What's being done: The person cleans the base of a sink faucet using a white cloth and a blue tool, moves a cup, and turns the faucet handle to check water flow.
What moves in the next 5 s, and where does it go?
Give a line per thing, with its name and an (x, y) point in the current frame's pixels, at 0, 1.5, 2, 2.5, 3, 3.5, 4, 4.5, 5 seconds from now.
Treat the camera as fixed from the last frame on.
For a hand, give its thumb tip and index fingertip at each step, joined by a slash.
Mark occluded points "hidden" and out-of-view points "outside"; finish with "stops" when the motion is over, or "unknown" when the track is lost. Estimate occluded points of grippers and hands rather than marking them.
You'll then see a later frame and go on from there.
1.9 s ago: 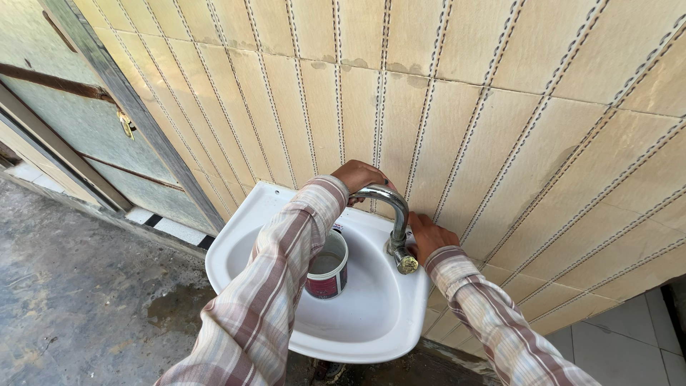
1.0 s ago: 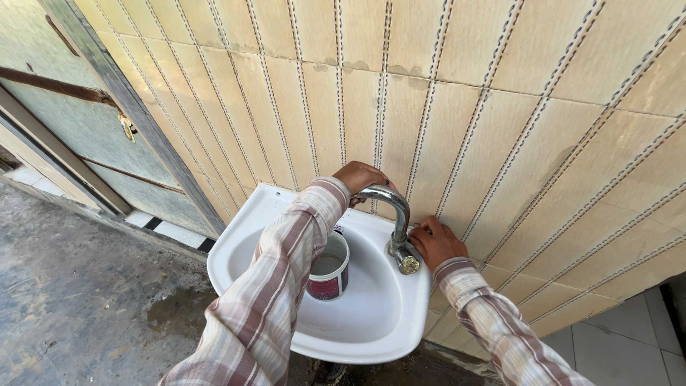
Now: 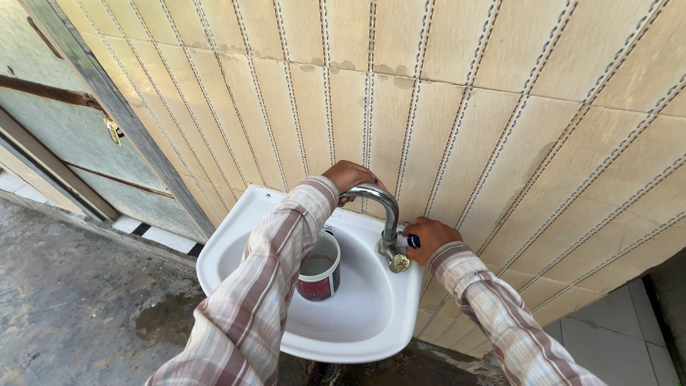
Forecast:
blue and white cleaning tool: (411, 240) (414, 246) (412, 245) (409, 244) (412, 240) (414, 238) (416, 246) (419, 249) (417, 261)
right hand: (410, 252)/(407, 237) (411, 258)/(406, 253) (408, 252)/(402, 244) (406, 247)/(403, 238) (409, 246)/(406, 237) (412, 246)/(406, 236) (417, 257)/(408, 246) (418, 257)/(411, 248) (414, 271)/(408, 260)

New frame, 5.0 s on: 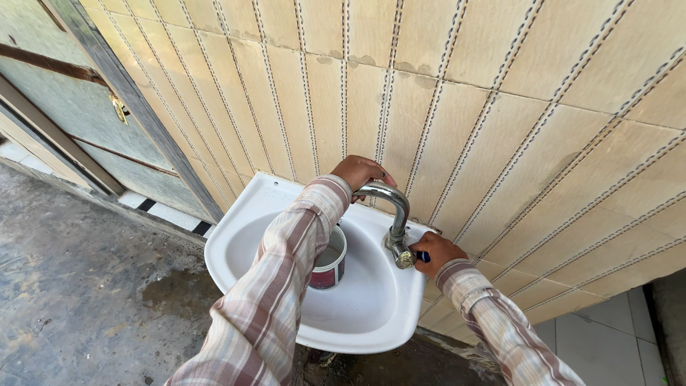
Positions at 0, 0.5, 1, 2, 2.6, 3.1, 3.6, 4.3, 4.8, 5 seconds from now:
blue and white cleaning tool: (420, 255) (425, 246) (422, 239) (429, 237) (424, 233) (420, 238) (425, 242) (437, 221) (433, 222) (428, 232)
right hand: (417, 265)/(411, 253) (419, 255)/(414, 243) (419, 248)/(413, 239) (426, 244)/(424, 232) (421, 240)/(414, 226) (415, 243)/(410, 231) (422, 247)/(410, 237) (427, 224)/(422, 217) (421, 227)/(416, 216) (421, 234)/(415, 222)

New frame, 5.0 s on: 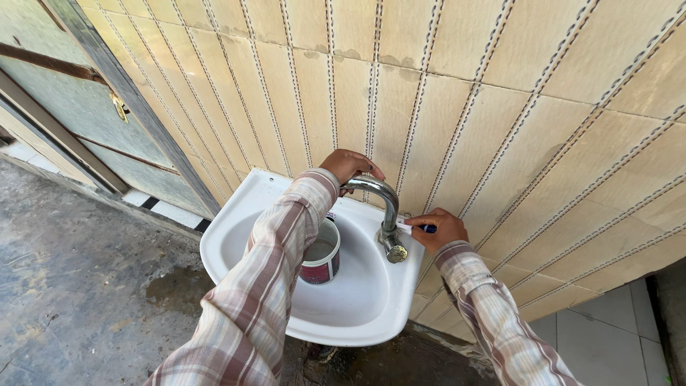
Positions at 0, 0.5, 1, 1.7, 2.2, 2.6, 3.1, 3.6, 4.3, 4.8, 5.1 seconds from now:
blue and white cleaning tool: (420, 227) (419, 230) (420, 226) (415, 237) (425, 225) (417, 226) (414, 226) (416, 224) (409, 239) (409, 238) (414, 236)
right hand: (413, 229)/(407, 218) (407, 231)/(402, 220) (412, 229)/(409, 224) (414, 227)/(410, 224) (414, 227)/(412, 220) (410, 234)/(408, 225) (411, 237)/(406, 228) (414, 234)/(408, 219) (409, 244)/(399, 233) (409, 247)/(401, 236) (412, 247)/(404, 237)

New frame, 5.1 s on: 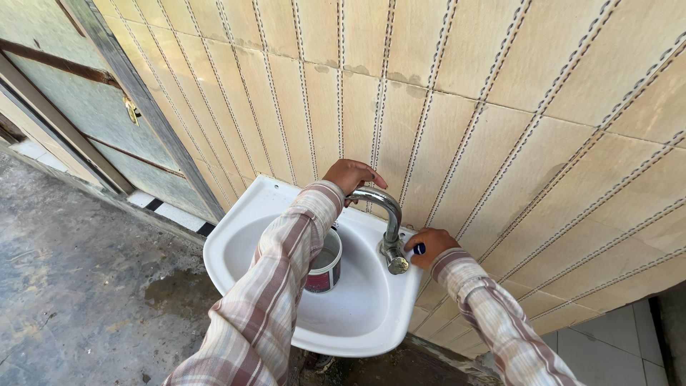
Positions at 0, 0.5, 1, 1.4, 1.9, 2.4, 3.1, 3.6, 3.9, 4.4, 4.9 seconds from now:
blue and white cleaning tool: (417, 249) (416, 259) (420, 249) (413, 234) (415, 240) (416, 245) (425, 229) (421, 233) (422, 241) (420, 252) (420, 252)
right hand: (415, 260)/(407, 249) (414, 270)/(406, 261) (416, 259)/(407, 249) (407, 241)/(404, 224) (412, 245)/(406, 232) (412, 253)/(402, 239) (414, 232)/(410, 223) (419, 234)/(416, 225) (414, 247)/(416, 233) (415, 258)/(411, 256) (412, 255)/(413, 251)

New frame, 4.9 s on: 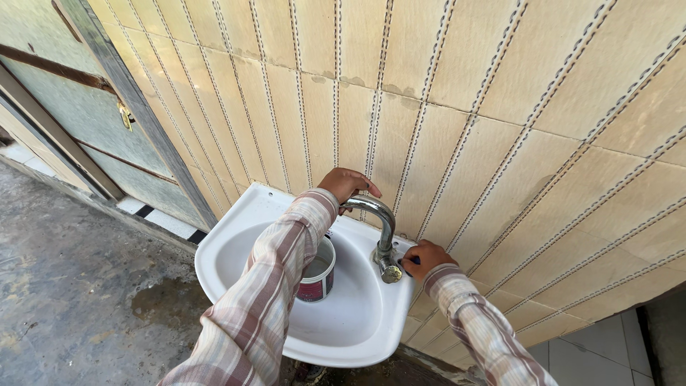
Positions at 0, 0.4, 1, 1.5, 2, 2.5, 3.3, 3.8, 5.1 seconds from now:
blue and white cleaning tool: (413, 259) (404, 257) (399, 250) (401, 248) (397, 246) (408, 250) (403, 257) (405, 249) (407, 279)
right hand: (404, 263)/(406, 259) (401, 264)/(399, 249) (401, 254)/(394, 247) (399, 256)/(398, 242) (401, 249)/(396, 241) (408, 260)/(398, 248) (405, 263)/(396, 252) (404, 258)/(398, 244) (399, 285)/(398, 268)

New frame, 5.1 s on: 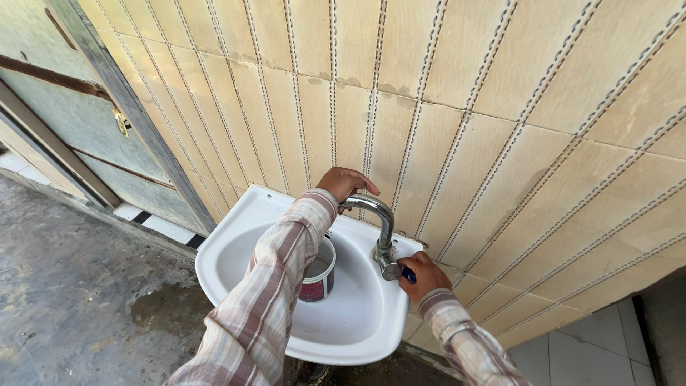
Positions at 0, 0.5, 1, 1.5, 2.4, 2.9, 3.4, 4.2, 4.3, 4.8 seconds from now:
blue and white cleaning tool: (407, 274) (396, 288) hidden hidden (411, 254) (408, 249) (406, 241) (404, 189) (394, 175) (348, 294)
left hand: (360, 182)/(374, 191) (362, 184)/(376, 191) (365, 183)/(377, 192) (363, 182)/(375, 191) (357, 177)/(371, 182) (356, 178)/(372, 183) (354, 175)/(369, 179) (355, 180)/(368, 182) (338, 191)/(348, 190) (298, 268)/(296, 260)
right hand: (400, 281)/(398, 264) (387, 289)/(408, 280) (365, 284)/(362, 266) (365, 295)/(365, 287) (406, 259)/(402, 246) (405, 256)/(397, 243) (403, 250)/(397, 237) (399, 194)/(396, 175) (390, 181)/(388, 153) (344, 301)/(341, 283)

